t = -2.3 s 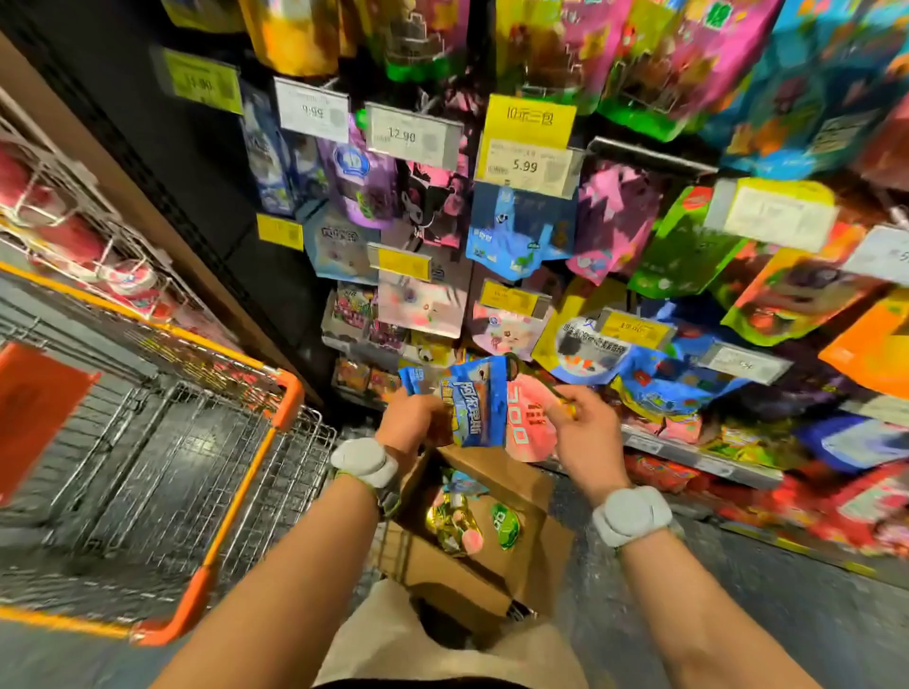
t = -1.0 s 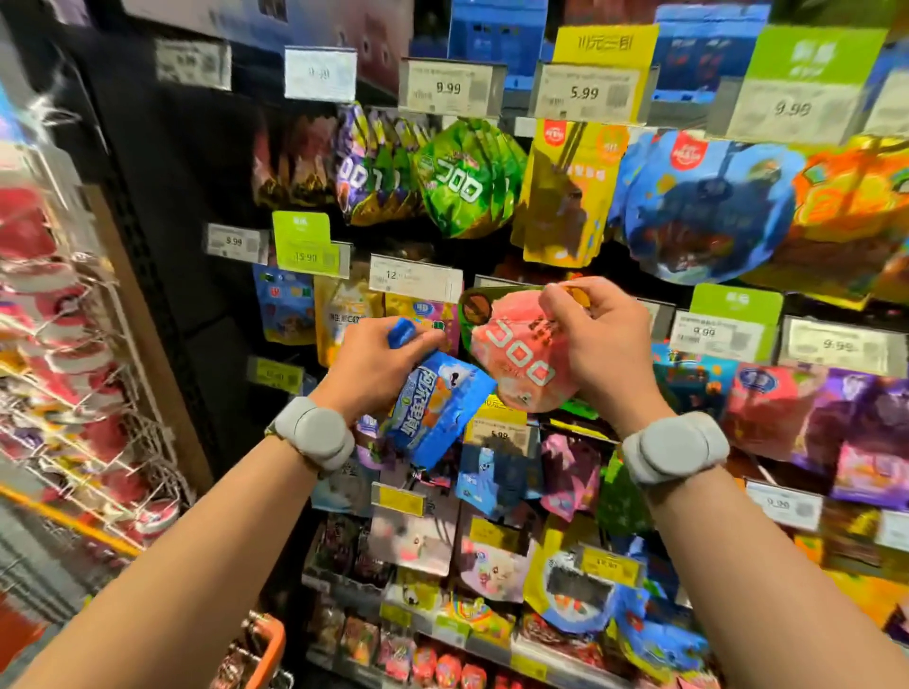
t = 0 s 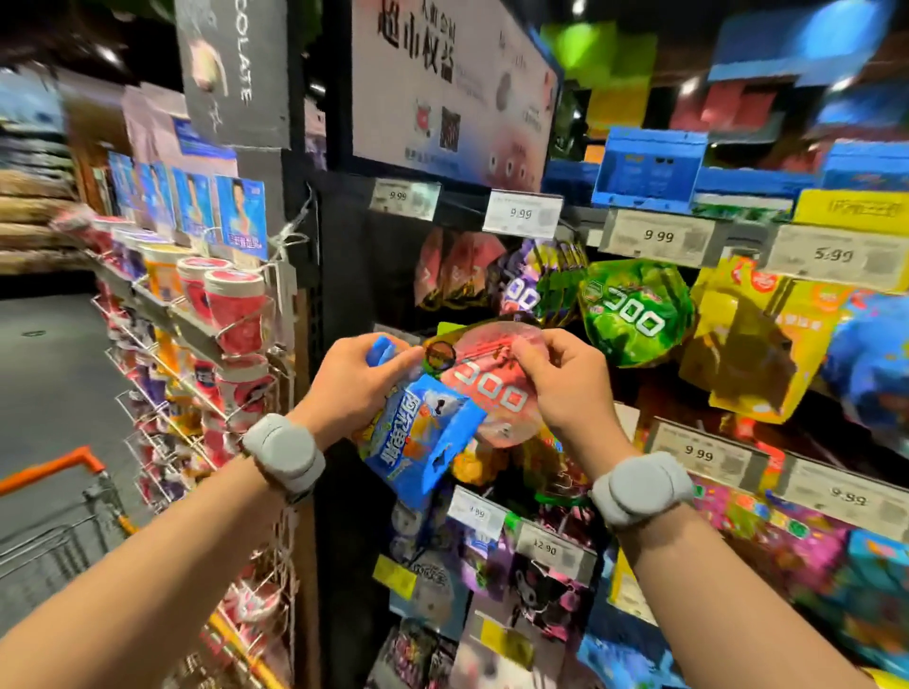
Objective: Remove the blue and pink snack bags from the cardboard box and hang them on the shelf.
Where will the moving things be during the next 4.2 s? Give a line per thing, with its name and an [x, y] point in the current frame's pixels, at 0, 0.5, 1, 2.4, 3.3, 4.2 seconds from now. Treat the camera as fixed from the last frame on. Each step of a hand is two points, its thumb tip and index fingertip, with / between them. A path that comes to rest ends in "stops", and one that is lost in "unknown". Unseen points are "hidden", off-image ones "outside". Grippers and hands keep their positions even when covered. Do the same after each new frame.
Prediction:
blue snack bag: [419, 433] [370, 334] [385, 294] [337, 252] [341, 256] [379, 293]
pink snack bag with gold back: [491, 384] [456, 332] [452, 299] [410, 269] [418, 272] [431, 267]
left hand: [420, 350]/[415, 366] [401, 254]/[402, 215] [413, 207]/[411, 157] [404, 187]/[416, 179] [405, 187]/[415, 179] [415, 202]/[408, 175]
right hand: [516, 343]/[515, 359] [474, 288]/[471, 304] [465, 254]/[466, 281] [418, 226]/[414, 233] [428, 222]/[426, 236] [447, 249]/[440, 264]

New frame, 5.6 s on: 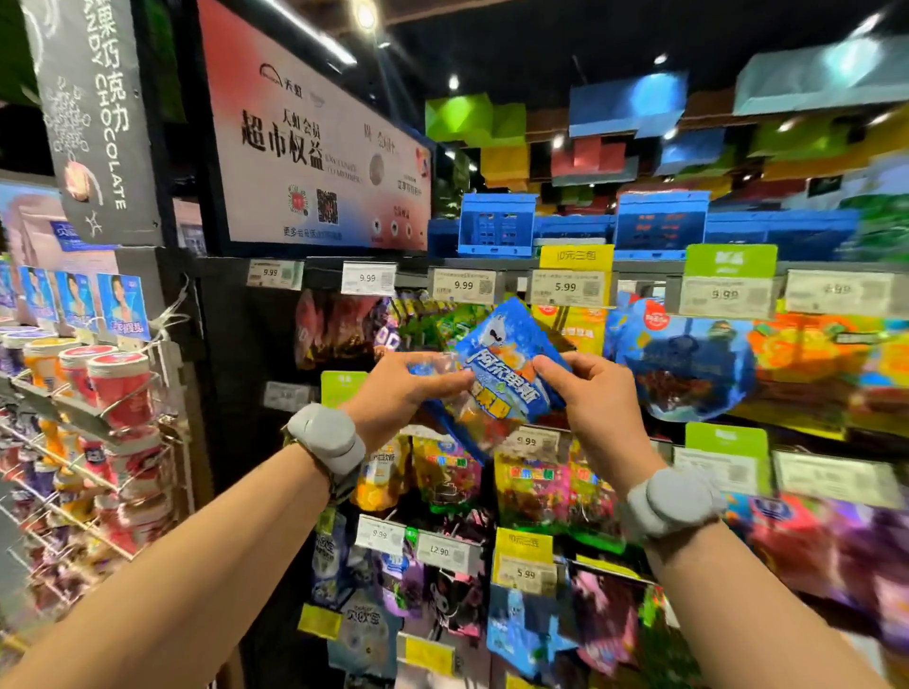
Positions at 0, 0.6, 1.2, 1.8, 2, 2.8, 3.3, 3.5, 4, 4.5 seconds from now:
blue snack bag: [497, 376] [658, 398] [778, 389] outside outside outside outside outside outside outside
left hand: [472, 378]/[465, 387] [629, 393]/[623, 404] [762, 303]/[739, 287] outside outside outside outside outside outside outside
right hand: [534, 361]/[531, 371] [703, 363]/[706, 373] [845, 354]/[843, 363] outside outside outside outside outside outside outside

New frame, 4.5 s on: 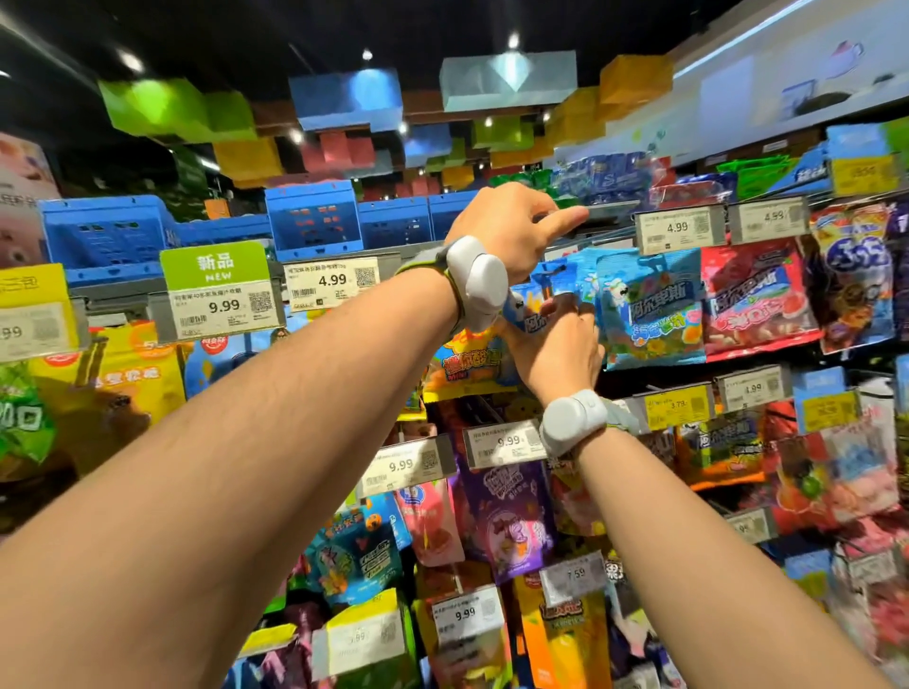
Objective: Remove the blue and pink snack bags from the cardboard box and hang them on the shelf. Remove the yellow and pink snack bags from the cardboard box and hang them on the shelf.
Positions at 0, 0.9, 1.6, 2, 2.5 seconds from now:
blue snack bag: [537, 304] [531, 322] [531, 322] hidden hidden
hinged price tag marked 4.59: [599, 213] [572, 244] [572, 244] hidden hidden
left hand: [581, 205]/[534, 245] [492, 315]/[493, 278] [308, 481]/[315, 504] [210, 687]/outside outside
right hand: [510, 323]/[549, 319] [514, 351]/[546, 357] [375, 471]/[368, 505] [283, 682]/outside outside

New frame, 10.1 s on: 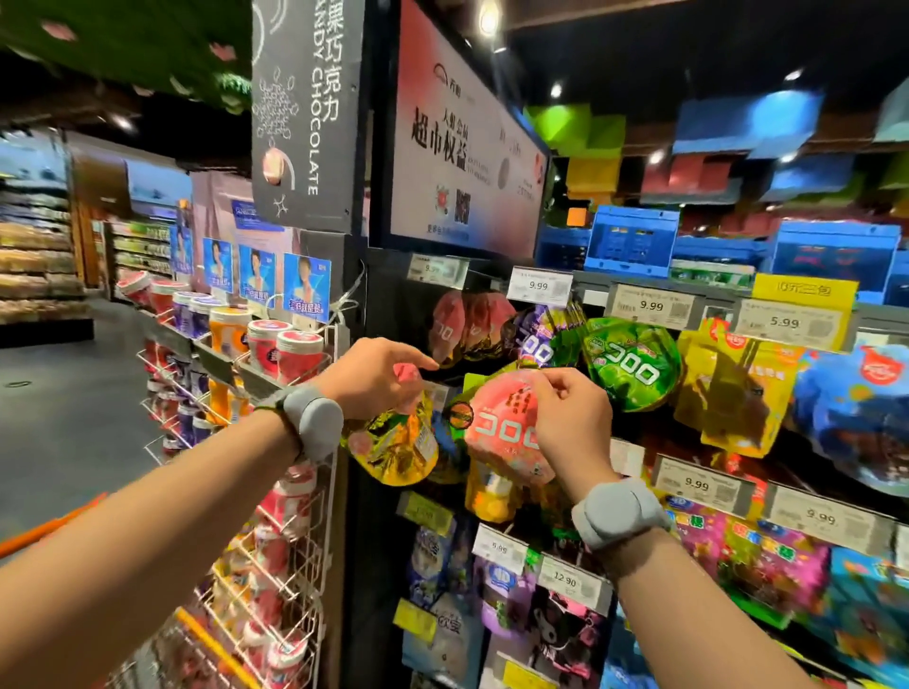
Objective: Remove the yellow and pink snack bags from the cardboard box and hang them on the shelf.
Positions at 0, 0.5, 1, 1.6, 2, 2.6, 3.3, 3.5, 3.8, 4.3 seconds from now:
pink snack bag with gold back: [506, 426] [468, 362] [459, 339] [434, 320] [432, 327] [437, 327] [442, 305] [442, 305] hidden hidden
pink snack bag with gold back: [393, 438] [392, 356] [400, 322] [381, 313] [384, 316] [385, 318] [407, 335] [398, 334] [423, 337] [437, 355]
left hand: [424, 381]/[440, 363] [431, 292]/[437, 246] [439, 267]/[440, 263] [433, 257]/[437, 257] [435, 259]/[438, 262] [437, 258]/[436, 265] [426, 271]/[433, 254] [406, 260]/[414, 252] [417, 264]/[407, 275] [446, 275]/[442, 257]
right hand: [537, 371]/[529, 384] [489, 317]/[482, 333] [484, 299]/[476, 316] [460, 287]/[459, 290] [449, 292]/[452, 294] [448, 288]/[456, 295] [386, 328]/[408, 322] [374, 342]/[404, 318] [458, 329]/[448, 335] [468, 317]/[477, 344]

